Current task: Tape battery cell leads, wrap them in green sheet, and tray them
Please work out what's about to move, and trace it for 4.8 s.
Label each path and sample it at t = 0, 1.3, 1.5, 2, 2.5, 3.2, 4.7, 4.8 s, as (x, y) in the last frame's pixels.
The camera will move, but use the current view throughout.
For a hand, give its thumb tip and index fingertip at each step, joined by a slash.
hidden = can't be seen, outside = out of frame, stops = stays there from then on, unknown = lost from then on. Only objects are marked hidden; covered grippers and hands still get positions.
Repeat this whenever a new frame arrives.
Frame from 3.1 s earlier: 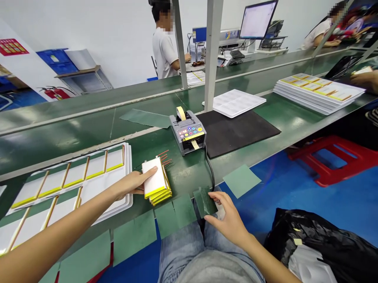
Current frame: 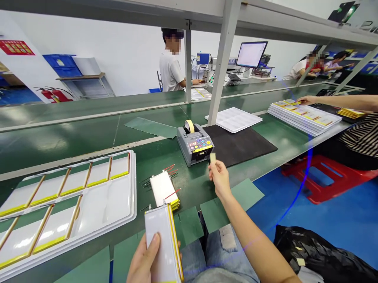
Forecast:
silver battery cell with leads: (163, 245) (197, 274) (197, 273) (190, 257) (190, 252) (191, 255) (185, 277) (185, 276)
piece of beige tape: (213, 159) (203, 220) (202, 220) (192, 220) (192, 233) (189, 234) (187, 236) (187, 237)
piece of beige tape: hidden (182, 196) (181, 195) (196, 207) (191, 199) (183, 199) (207, 228) (200, 221)
left hand: (166, 233)/(161, 226) (202, 258)/(203, 237) (200, 261)/(201, 237) (194, 250)/(191, 232) (194, 257)/(189, 231) (192, 263)/(191, 231) (187, 266)/(182, 231) unknown
right hand: (211, 161)/(212, 163) (203, 225)/(181, 198) (201, 229)/(181, 198) (200, 221)/(197, 203) (197, 230)/(192, 203) (195, 232)/(185, 203) (204, 243)/(198, 211) (200, 234)/(198, 206)

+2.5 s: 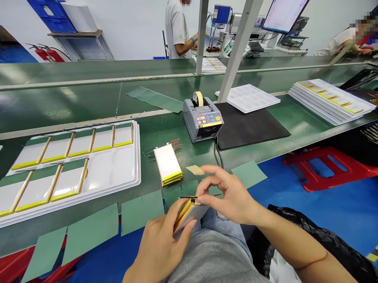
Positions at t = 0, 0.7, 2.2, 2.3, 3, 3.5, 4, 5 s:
silver battery cell with leads: (190, 216) (190, 219) (184, 235) (184, 234) (186, 226) (192, 228) (218, 227) (243, 213)
piece of beige tape: (194, 200) (191, 201) (187, 203) (187, 204) (190, 211) (195, 221) (220, 220) hidden
piece of beige tape: (196, 170) (187, 169) (209, 198) (203, 192) (205, 204) (208, 211) (236, 216) hidden
left hand: (194, 221)/(189, 199) (190, 224)/(192, 199) (186, 227)/(183, 198) unknown
right hand: (199, 198)/(196, 174) (197, 200)/(189, 173) (205, 210)/(201, 182) (202, 202)/(202, 178) (205, 207)/(205, 204) (210, 214)/(216, 215) (235, 227)/(230, 214) (246, 199)/(240, 188)

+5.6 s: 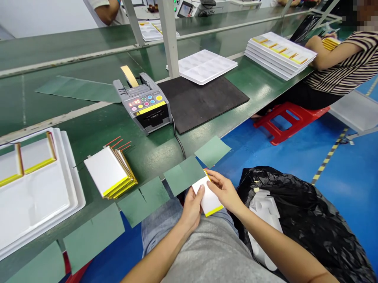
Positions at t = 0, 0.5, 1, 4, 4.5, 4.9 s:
silver battery cell with leads: (208, 197) (209, 197) (217, 214) outside outside outside
green insulating sheet: (192, 170) (192, 170) (204, 180) outside outside outside
left hand: (204, 185)/(203, 179) (200, 183)/(203, 180) (206, 193)/(211, 195) outside (20, 206)/outside (5, 206)/outside
right hand: (206, 182)/(203, 171) (205, 177)/(202, 173) (214, 189)/(213, 189) unknown

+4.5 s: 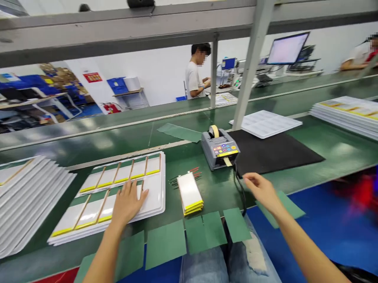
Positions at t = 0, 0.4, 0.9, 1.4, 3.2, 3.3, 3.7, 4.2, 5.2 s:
silver battery cell with leads: hidden hidden hidden hidden (177, 190) (181, 204) outside outside (230, 280)
piece of beige tape: (227, 162) (229, 161) (237, 176) (236, 178) (269, 170) (276, 169) (240, 185) (227, 199) (263, 255)
piece of beige tape: hidden hidden (228, 164) (228, 164) (251, 187) (257, 191) (257, 233) (259, 240) (235, 231)
left hand: (146, 191)/(137, 181) (143, 188)/(132, 180) (142, 195)/(130, 188) (140, 195)/(134, 188) (190, 195)/(169, 175) (195, 208)/(181, 189) outside/(247, 248) outside/(249, 251) (245, 277)/(236, 243)
right hand: (244, 179)/(244, 179) (231, 161)/(232, 168) (241, 181)/(242, 184) (239, 184)/(240, 186) (259, 189)/(268, 177) (266, 192)/(275, 178) (256, 231)/(246, 194) (255, 247)/(234, 206) (262, 259)/(273, 248)

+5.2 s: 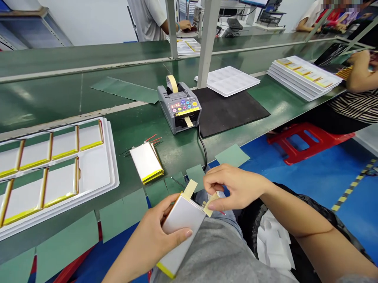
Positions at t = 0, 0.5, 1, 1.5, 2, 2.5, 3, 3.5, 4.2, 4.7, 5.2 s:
silver battery cell with leads: (181, 233) (182, 234) (178, 222) (177, 215) (176, 215) (180, 220) (176, 214) (178, 213) (179, 212) (186, 214) (226, 218)
piece of beige tape: (211, 204) (209, 200) (198, 191) (189, 195) (194, 194) (197, 202) (192, 194) hidden hidden hidden hidden
piece of beige tape: (190, 189) (191, 191) (180, 187) (181, 195) (183, 205) (189, 214) (180, 192) hidden hidden hidden hidden
left hand: (194, 227)/(190, 199) (194, 230)/(191, 201) (187, 218)/(176, 195) (183, 214)/(173, 198) (181, 218)/(171, 209) (183, 224)/(178, 212) (182, 211)/(172, 196) (184, 216)/(180, 199) (184, 219)/(183, 201) (191, 223)/(192, 206) (234, 210)/(225, 198)
right hand: (209, 209)/(219, 197) (206, 208)/(213, 195) (201, 201)/(196, 174) (193, 195)/(193, 194) (195, 198)/(196, 194) (196, 208)/(199, 199) (191, 196)/(188, 192) (184, 199)/(185, 200) (187, 198)/(191, 202) (192, 210)/(193, 193) (247, 184)/(236, 196)

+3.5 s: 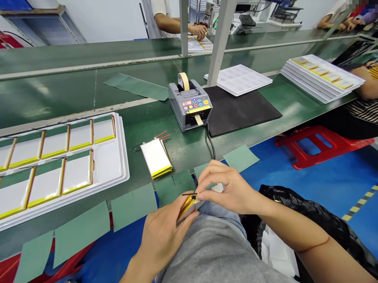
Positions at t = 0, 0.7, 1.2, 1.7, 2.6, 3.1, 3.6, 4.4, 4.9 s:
silver battery cell with leads: (188, 208) (190, 208) (196, 210) (234, 217) (217, 201) (218, 201) (219, 202) (200, 205) (209, 225)
green insulating sheet: (200, 171) (200, 171) (200, 171) (200, 171) (200, 171) (200, 171) (206, 173) (217, 195) (228, 224)
left hand: (193, 212)/(190, 195) (193, 215)/(193, 197) (200, 219)/(202, 203) (242, 210)/(233, 198) (216, 189)/(212, 188) (216, 187)/(213, 187) (211, 185)/(212, 192) (208, 212)/(199, 181) (205, 235)/(207, 191)
right hand: (196, 195)/(197, 196) (198, 194)/(202, 199) (202, 207)/(204, 191) (257, 185)/(244, 197) (218, 190)/(211, 183) (217, 191)/(212, 184) (216, 181)/(218, 189) (225, 181)/(232, 184) (214, 213)/(215, 214)

